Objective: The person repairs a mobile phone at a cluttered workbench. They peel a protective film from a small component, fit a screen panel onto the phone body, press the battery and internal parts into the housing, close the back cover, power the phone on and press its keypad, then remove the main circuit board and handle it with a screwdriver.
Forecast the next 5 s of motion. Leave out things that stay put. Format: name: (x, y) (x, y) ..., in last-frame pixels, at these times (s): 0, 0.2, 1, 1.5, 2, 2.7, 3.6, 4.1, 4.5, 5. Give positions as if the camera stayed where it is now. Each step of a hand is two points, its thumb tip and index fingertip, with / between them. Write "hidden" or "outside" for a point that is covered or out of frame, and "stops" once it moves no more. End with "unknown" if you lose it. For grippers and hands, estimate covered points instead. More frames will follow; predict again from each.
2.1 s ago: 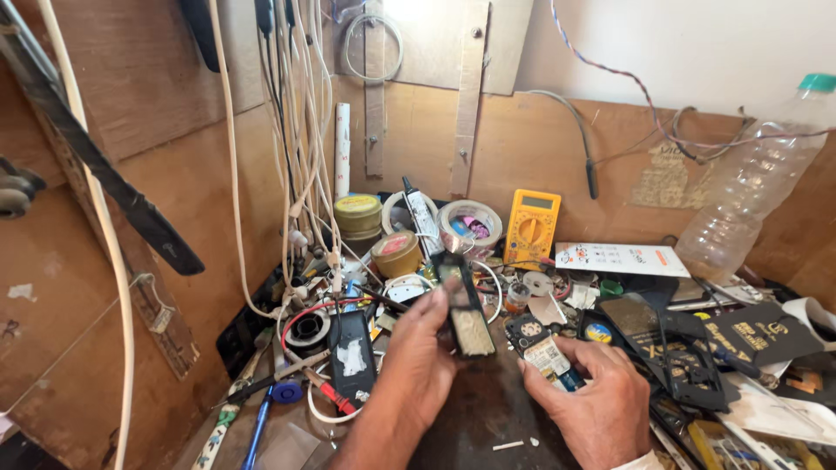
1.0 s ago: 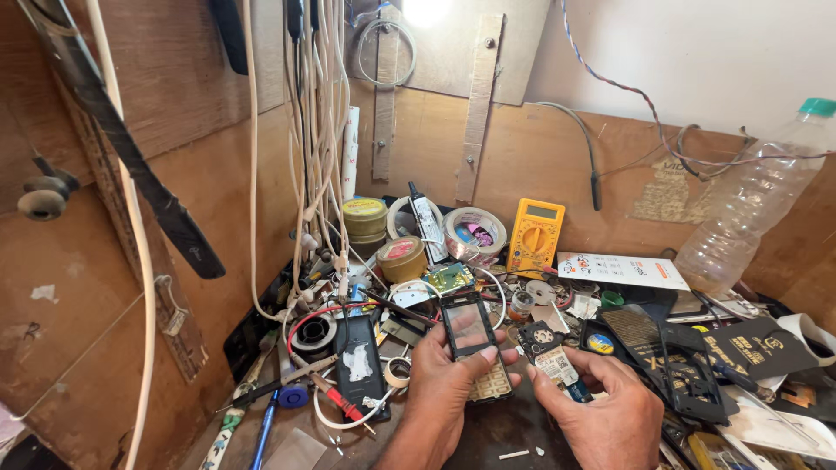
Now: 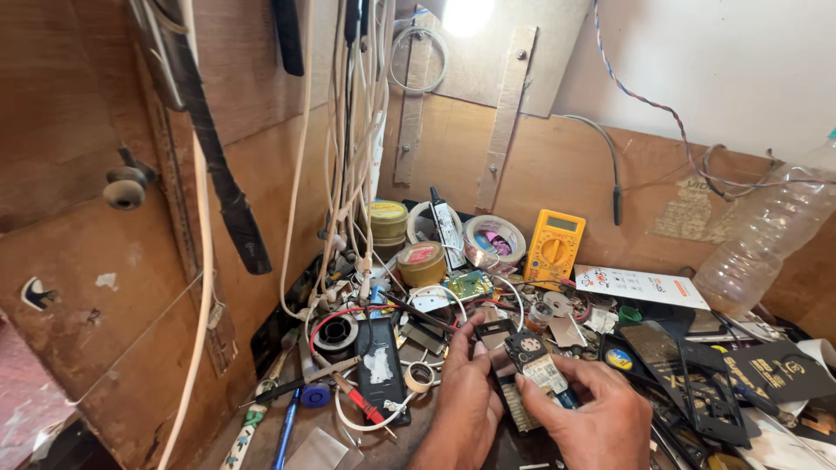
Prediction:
phone front housing with keypad: (504, 372) (506, 374) (503, 381) (500, 379) (499, 372) (513, 389) (497, 373) (494, 372) hidden hidden
phone circuit board: (542, 372) (536, 372) (523, 365) (522, 364) (531, 366) (536, 364) (521, 361) stops
right hand: (527, 382)/(558, 356) (516, 378)/(548, 356) (507, 375)/(539, 352) (504, 371)/(535, 348) (516, 380)/(546, 347) (518, 383)/(548, 344) (503, 369)/(531, 352) (501, 369)/(525, 344) (499, 369)/(525, 347) (497, 368)/(530, 350)

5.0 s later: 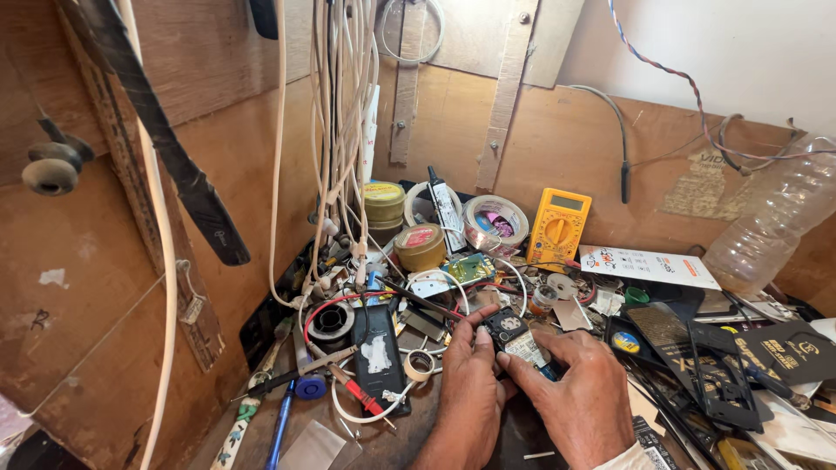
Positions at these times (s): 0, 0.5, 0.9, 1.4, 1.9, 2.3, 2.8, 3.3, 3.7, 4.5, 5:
phone front housing with keypad: hidden hidden hidden hidden hidden (498, 361) (502, 359) (506, 357) (509, 356) (516, 375) (520, 381)
phone circuit board: (521, 346) (520, 347) (519, 348) (519, 348) (519, 349) (523, 346) (521, 339) (516, 339) (513, 351) (516, 373) (519, 378)
left hand: (483, 329)/(497, 309) (483, 331)/(496, 312) (482, 331)/(497, 312) (482, 330)/(497, 311) (476, 325)/(495, 314) (478, 321)/(498, 312) (481, 318)/(496, 306) (518, 330)/(494, 306) (513, 348)/(490, 311) (526, 362)/(496, 318) (526, 367)/(498, 320)
right hand: (502, 357)/(536, 336) (502, 359)/(534, 332) (501, 360)/(534, 337) (504, 363)/(530, 337) (501, 362)/(535, 336) (506, 360)/(537, 332) (504, 352)/(535, 328) (512, 351)/(534, 328) (507, 372)/(527, 336) (561, 396)/(553, 408) (558, 397)/(551, 420)

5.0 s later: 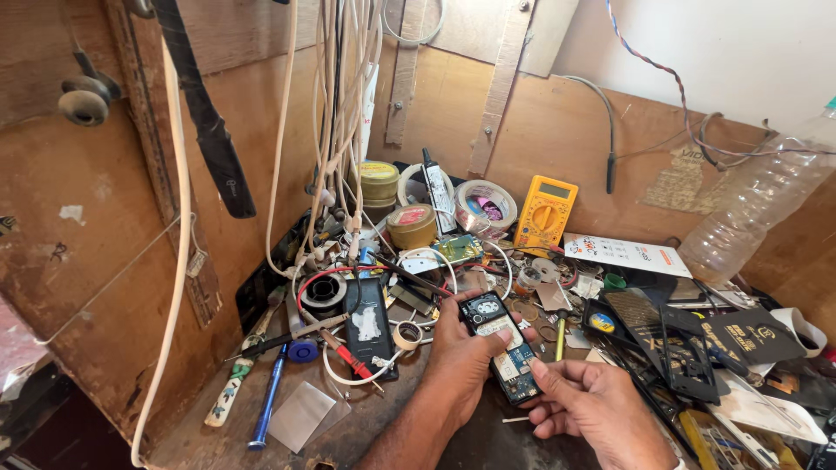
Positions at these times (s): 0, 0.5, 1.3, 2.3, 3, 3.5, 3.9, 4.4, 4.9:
phone front housing with keypad: (503, 349) (502, 347) (505, 349) (527, 349) (533, 346) (529, 340) (505, 324) (502, 333) (500, 326)
phone circuit board: (503, 346) (502, 344) (505, 347) (527, 348) (533, 343) (529, 337) (506, 323) stops
left hand: (510, 335)/(485, 292) (511, 336)/(484, 292) (514, 337)/(495, 287) (540, 344)/(535, 294) (542, 355)/(546, 330) (531, 346)/(538, 327) (493, 308)/(515, 304) (513, 337)/(513, 315) (502, 309)/(509, 309)
right hand: (538, 364)/(530, 386) (528, 372)/(523, 385) (532, 372)/(523, 391) (544, 314)/(540, 306) (558, 317)/(543, 325) (554, 325)/(547, 326) (526, 349)/(528, 330) (507, 365)/(525, 344) (683, 365)/(706, 375)

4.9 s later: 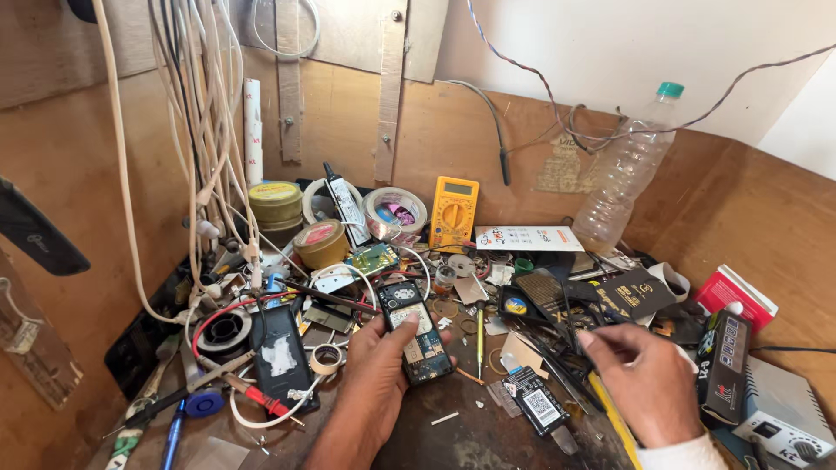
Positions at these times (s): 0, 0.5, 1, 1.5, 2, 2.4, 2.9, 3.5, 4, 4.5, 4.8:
phone front housing with keypad: (414, 332) (426, 330) (423, 338) (423, 335) (441, 331) (447, 345) (444, 352) (476, 299) (476, 308) (473, 313) (473, 314)
phone circuit board: (414, 330) (426, 329) (426, 330) (433, 322) (442, 328) (447, 343) (443, 346) (478, 297) (479, 306) (476, 312) (472, 313)
black phone rear frame: (594, 324) (588, 314) (451, 323) (434, 325) (441, 330) (447, 344) (445, 351) (476, 298) (476, 307) (473, 312) (473, 313)
left hand: (413, 315)/(420, 313) (394, 298)/(424, 301) (386, 291)/(420, 289) (389, 292)/(419, 289) (426, 301)/(433, 292) (427, 288)/(438, 293) (431, 287)/(436, 294) (461, 321)/(465, 305) (452, 312)/(460, 301) (447, 313)/(448, 299) (447, 329)/(448, 306)
right hand: (578, 335)/(599, 339) (567, 331)/(611, 317) (442, 350)/(479, 316) (419, 354)/(454, 310) (465, 291)/(461, 297) (454, 290)/(453, 297) (445, 295)/(448, 294) (512, 260)/(507, 267) (492, 276)/(486, 271) (496, 285)/(491, 283) (492, 295)/(485, 279)

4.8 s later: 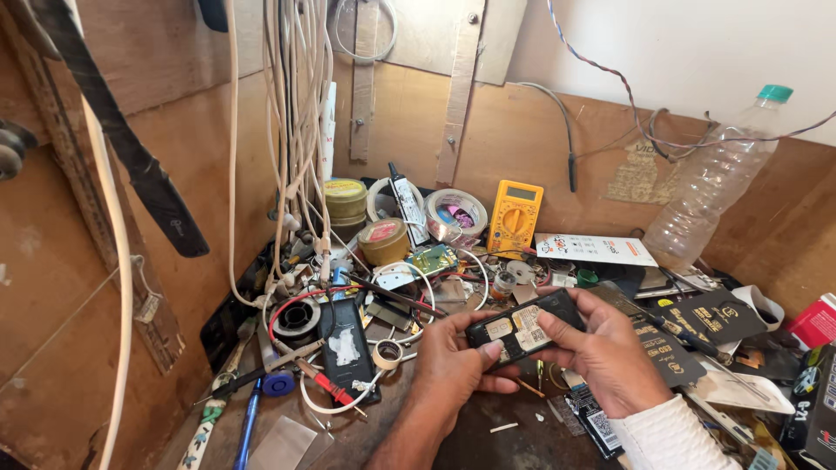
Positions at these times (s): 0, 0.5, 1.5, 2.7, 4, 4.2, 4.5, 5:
phone front housing with keypad: (525, 330) (535, 332) (529, 333) (498, 321) (503, 327) (500, 325) stops
phone circuit board: (525, 329) (534, 329) (531, 331) (498, 317) (502, 325) (501, 321) stops
black phone rear frame: (525, 329) (535, 330) (529, 331) (498, 320) (503, 326) (499, 324) stops
black phone battery: (600, 426) (600, 426) (600, 426) (609, 422) (541, 337) (553, 333) (572, 332) (574, 333)
left hand: (497, 344)/(498, 319) (451, 299)/(494, 313) (505, 351)/(497, 326) (477, 310)/(501, 318) (478, 315)/(504, 304) stops
right hand: (548, 313)/(540, 295) (560, 316)/(556, 307) (555, 313)/(546, 306) (597, 437)/(634, 415) (563, 340)/(550, 322) (561, 345)/(564, 326) (576, 335)/(572, 321) (563, 360)/(562, 311)

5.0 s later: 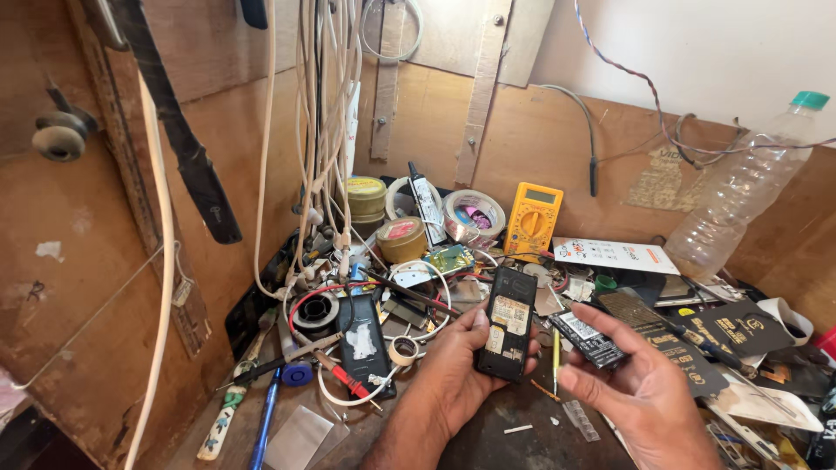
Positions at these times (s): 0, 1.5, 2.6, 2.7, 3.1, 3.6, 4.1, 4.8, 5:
black phone battery: (585, 338) (517, 335) hidden hidden hidden hidden hidden hidden hidden
left hand: (488, 321)/(511, 306) (490, 314)/(510, 293) (518, 339)/(509, 289) (520, 338)/(511, 287) (525, 335)/(515, 292) (524, 338)/(515, 294) stops
right hand: (573, 365)/(573, 316) (519, 336)/(531, 301) (567, 321)/(568, 321) (566, 320)/(565, 323) (560, 324)/(558, 328) (556, 328)/(556, 332) (553, 329)/(550, 332) stops

